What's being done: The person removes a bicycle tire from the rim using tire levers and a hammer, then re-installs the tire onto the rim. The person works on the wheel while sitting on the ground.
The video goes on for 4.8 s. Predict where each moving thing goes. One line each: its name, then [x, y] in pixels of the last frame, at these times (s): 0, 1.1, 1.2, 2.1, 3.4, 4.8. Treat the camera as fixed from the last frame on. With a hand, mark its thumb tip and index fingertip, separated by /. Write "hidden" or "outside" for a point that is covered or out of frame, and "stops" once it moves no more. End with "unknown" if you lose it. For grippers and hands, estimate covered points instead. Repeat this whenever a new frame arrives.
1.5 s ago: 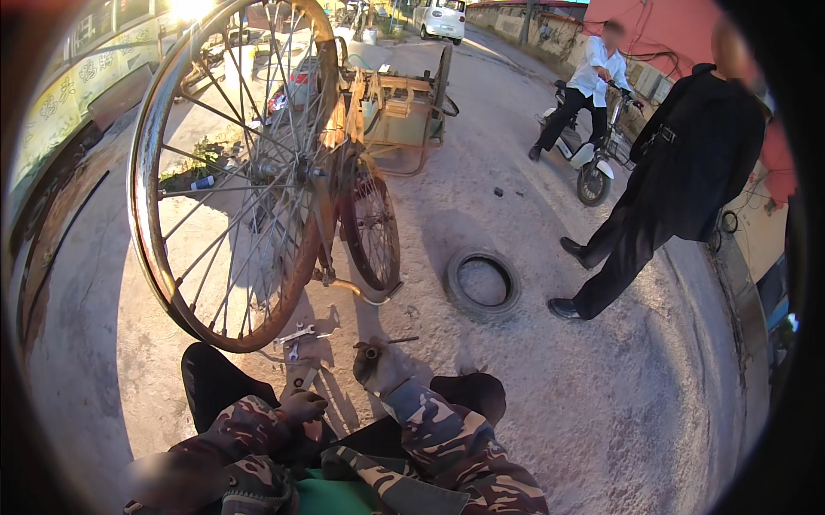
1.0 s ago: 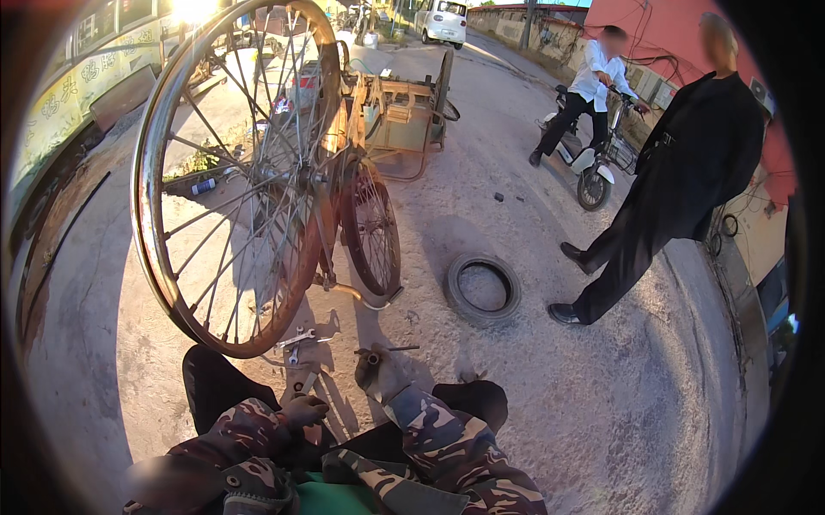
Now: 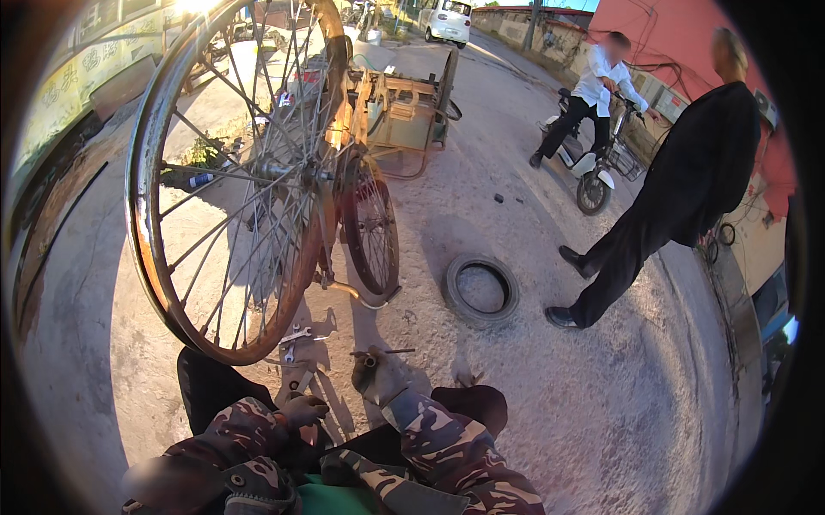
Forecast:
T-handle socket wrench: [375, 357] [371, 355] [369, 354] [389, 324] [398, 354] [396, 353]
left hand: [324, 410]/[326, 410] [326, 406]/[325, 408] [325, 407]/[324, 409] [331, 413]/[320, 407] [312, 403]/[303, 401] [329, 377]/[320, 373]
right hand: [371, 347]/[366, 354] [369, 344]/[356, 351] [368, 343]/[356, 350] [385, 342]/[366, 340] [388, 378]/[372, 378] [392, 374]/[376, 372]

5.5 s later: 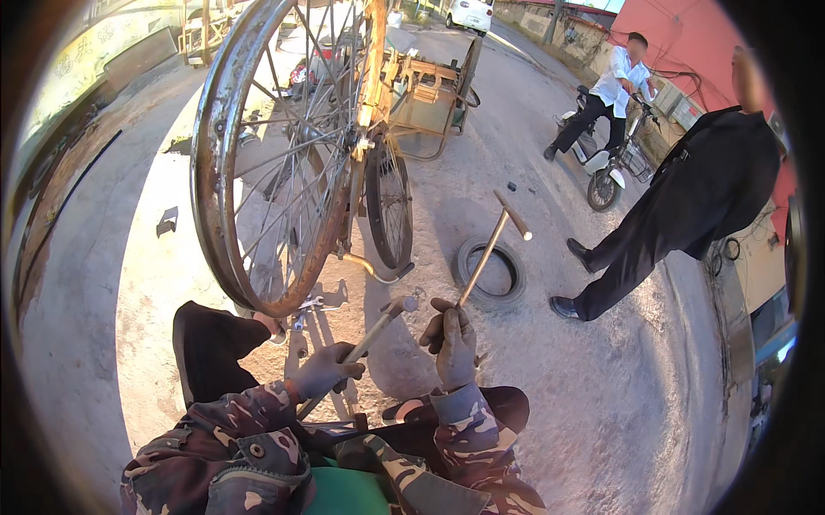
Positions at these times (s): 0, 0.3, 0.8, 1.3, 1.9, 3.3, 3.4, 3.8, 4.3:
T-handle socket wrench: [472, 281] [479, 266] [453, 268] [433, 246] [394, 232] [381, 224] [400, 226] [392, 230] [394, 231]
wooden-handled claw hammer: [365, 345] [339, 361] [337, 388] [343, 369] [324, 381] [477, 100] [463, 94] [412, 95] [407, 163]
left hand: [361, 370]/[361, 359] [350, 371]/[349, 379] [351, 389]/[350, 396] [346, 388]/[343, 377] [296, 429]/[303, 374] [396, 86]/[461, 75] [391, 92]/[448, 71] [341, 164]/[367, 72] [334, 221]/[376, 146]
right hand: [450, 310]/[435, 302] [475, 282]/[455, 277] [455, 282]/[428, 287] [435, 258]/[402, 267] [397, 244]/[365, 260] [382, 236]/[358, 258] [399, 238]/[375, 257] [395, 242]/[367, 262] [396, 242]/[370, 265]

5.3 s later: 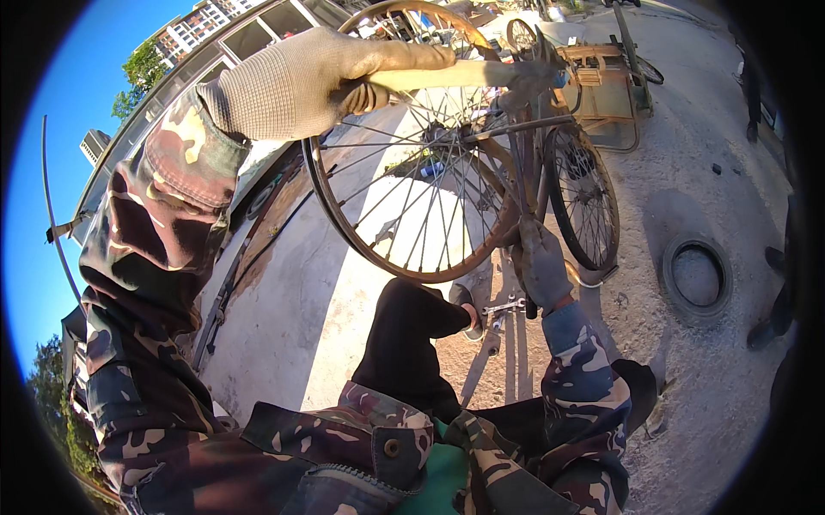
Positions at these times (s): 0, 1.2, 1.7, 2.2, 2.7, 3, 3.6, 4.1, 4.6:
T-handle socket wrench: [522, 203] [530, 209] [530, 205] [521, 196] [510, 197] [530, 206] [600, 258] [575, 357] [552, 322]
wooden-handled claw hammer: [454, 75] [475, 78] [445, 73] [637, 38] [495, 45] [448, 55] [477, 377] [498, 388] [454, 356]
left hand: [377, 93]/[436, 62] [394, 112]/[449, 63] [386, 104]/[433, 65] [524, 70]/[619, 52] [393, 86]/[450, 38] [378, 105]/[416, 49] [474, 384]/[485, 377] [508, 398]/[509, 394] [472, 279]/[484, 273]
right hand: [523, 219]/[509, 242] [528, 219]/[510, 243] [521, 228]/[510, 240] [524, 214]/[510, 238] [514, 213]/[497, 234] [529, 221]/[514, 235] [589, 256]/[573, 258] [560, 347]/[560, 353] [511, 366]/[516, 366]

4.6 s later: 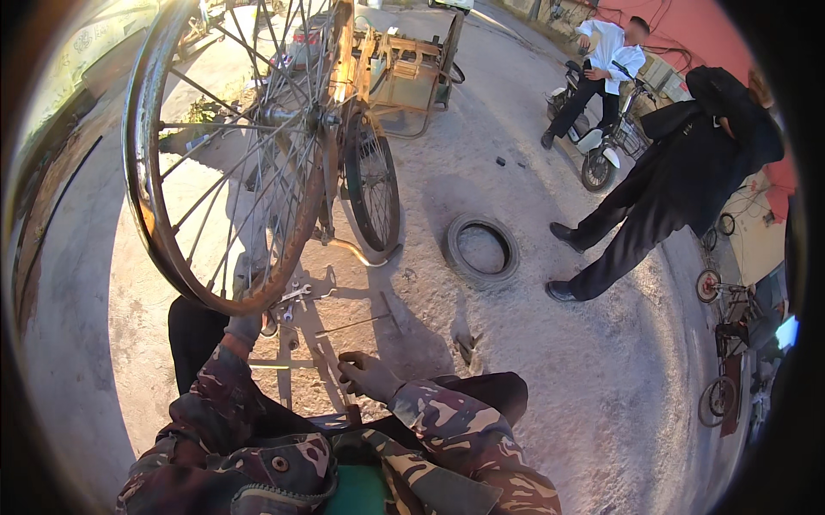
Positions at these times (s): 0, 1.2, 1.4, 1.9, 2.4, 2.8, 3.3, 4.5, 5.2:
left hand: [273, 280]/[283, 272] [265, 242]/[278, 218] [270, 240]/[279, 223] [274, 229]/[285, 213] [267, 233]/[282, 215] [253, 235]/[265, 216] [272, 235]/[282, 222] [294, 225]/[297, 225] [282, 223]/[293, 219]

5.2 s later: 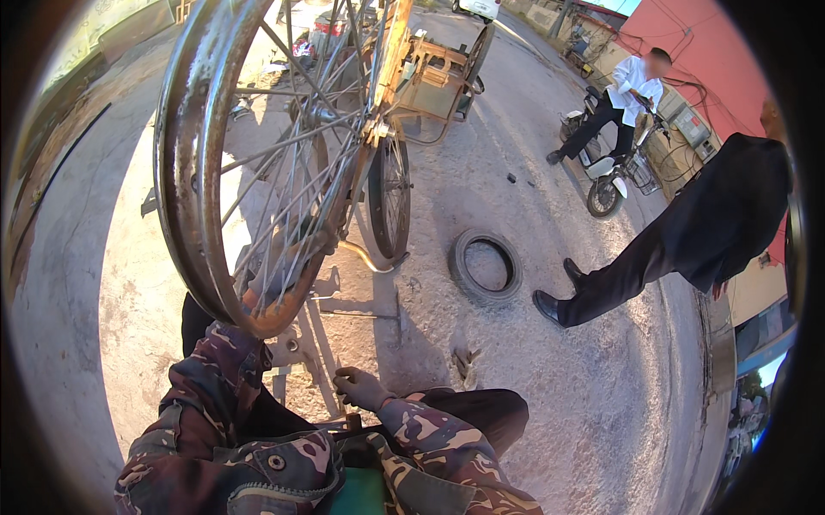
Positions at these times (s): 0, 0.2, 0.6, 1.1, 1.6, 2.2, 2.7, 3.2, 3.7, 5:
left hand: [311, 232]/[321, 227] [314, 236]/[324, 232] [328, 240]/[331, 230] [329, 247]/[334, 234] [328, 241]/[336, 230] [327, 258]/[325, 233] [305, 274]/[310, 234] [318, 254]/[323, 233] [320, 242]/[326, 233] [323, 250]/[330, 236]

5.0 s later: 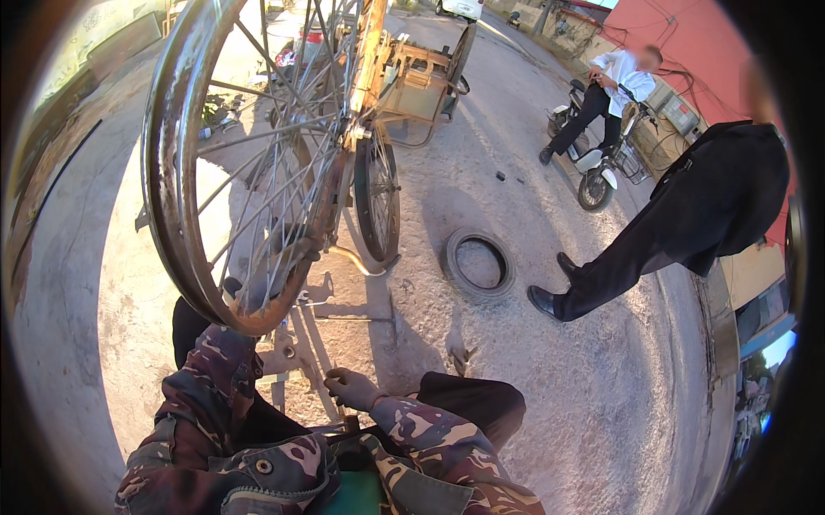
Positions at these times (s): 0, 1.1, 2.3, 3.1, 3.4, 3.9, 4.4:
rusty spoked tricycle wheel without tire: [307, 124] [305, 120] [308, 121] [308, 123] [307, 128] [357, 126] [339, 128]
left hand: [308, 252]/[314, 238] [304, 253]/[309, 240] [308, 252]/[313, 237] [305, 253]/[312, 238] [308, 251]/[313, 237] [323, 225]/[324, 211] [255, 177]/[268, 180]
right hand: [325, 382]/[328, 377] [325, 380]/[328, 375] [325, 381]/[327, 376] [326, 380]/[329, 375] [322, 377]/[325, 372] [331, 374]/[332, 374] [341, 229]/[356, 191]

